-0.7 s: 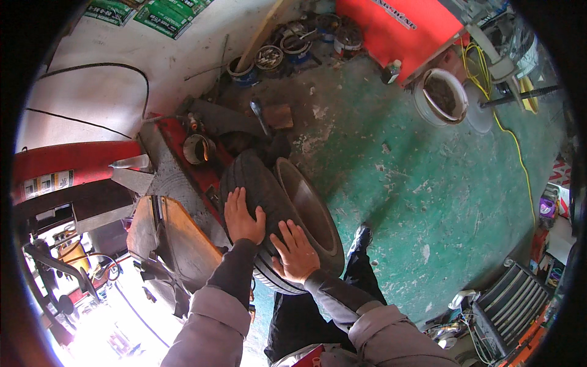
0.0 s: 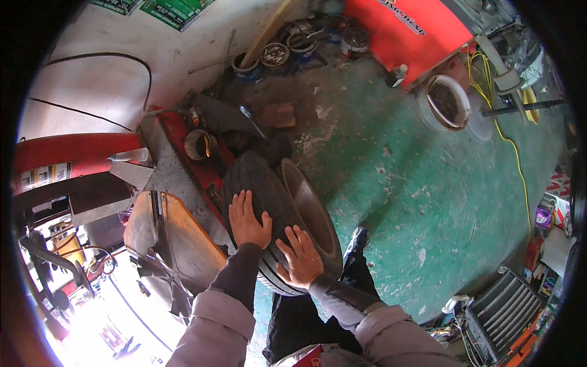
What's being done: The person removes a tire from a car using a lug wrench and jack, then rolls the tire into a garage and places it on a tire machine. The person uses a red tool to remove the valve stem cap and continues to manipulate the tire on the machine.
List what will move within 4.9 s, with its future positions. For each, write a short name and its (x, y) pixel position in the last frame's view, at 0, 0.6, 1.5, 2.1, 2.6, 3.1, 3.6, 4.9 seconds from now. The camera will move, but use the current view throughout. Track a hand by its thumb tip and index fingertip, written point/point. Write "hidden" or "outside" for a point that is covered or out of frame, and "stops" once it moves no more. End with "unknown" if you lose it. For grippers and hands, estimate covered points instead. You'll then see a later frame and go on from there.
black car tire on wheel rim: (282, 223) (279, 218) (275, 208) (278, 211) (279, 212) (281, 217) (291, 204) (298, 243)
metal bead breaker lever: (253, 121) (251, 94) (261, 108) (258, 102) (255, 97) (268, 114) stops
left hand: (263, 215)/(248, 192) (266, 218)/(251, 193) (262, 204)/(248, 180) (260, 208)/(245, 183) (259, 206)/(245, 181) (252, 200)/(237, 185) (291, 286)/(291, 281) (311, 293)/(288, 284)
right hand: (280, 261)/(280, 238) (233, 89)/(243, 105) (252, 78)/(258, 95) (245, 93)/(249, 101) (248, 106)/(263, 103) (335, 253)/(335, 250) (342, 241)/(338, 239) (324, 226)/(316, 237)

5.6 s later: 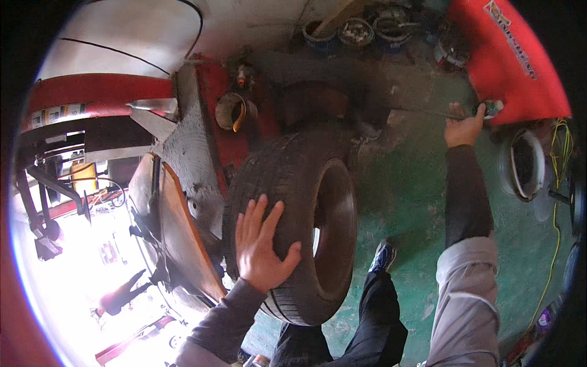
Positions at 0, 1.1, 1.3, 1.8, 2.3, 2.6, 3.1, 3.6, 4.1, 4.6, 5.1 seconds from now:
black car tire on wheel rim: (292, 225) (293, 226) (298, 235) (294, 243) (298, 246) (300, 243) (297, 224) (314, 218) (316, 222) (311, 224) (303, 250)
metal bead breaker lever: (427, 113) (327, 99) stops
left hand: (293, 248)/(279, 205) (301, 221)/(283, 183) (295, 218)/(278, 183) (294, 211)/(278, 181) unknown
right hand: (482, 105)/(459, 101) (372, 61)/(358, 78) (321, 184)/(334, 172) (281, 281)/(315, 258) (281, 280)/(315, 257) (292, 281)/(325, 255) (339, 268)/(335, 265) (361, 264)/(350, 259) (359, 272)/(354, 262) (357, 275)/(346, 268) (354, 241)/(346, 257)

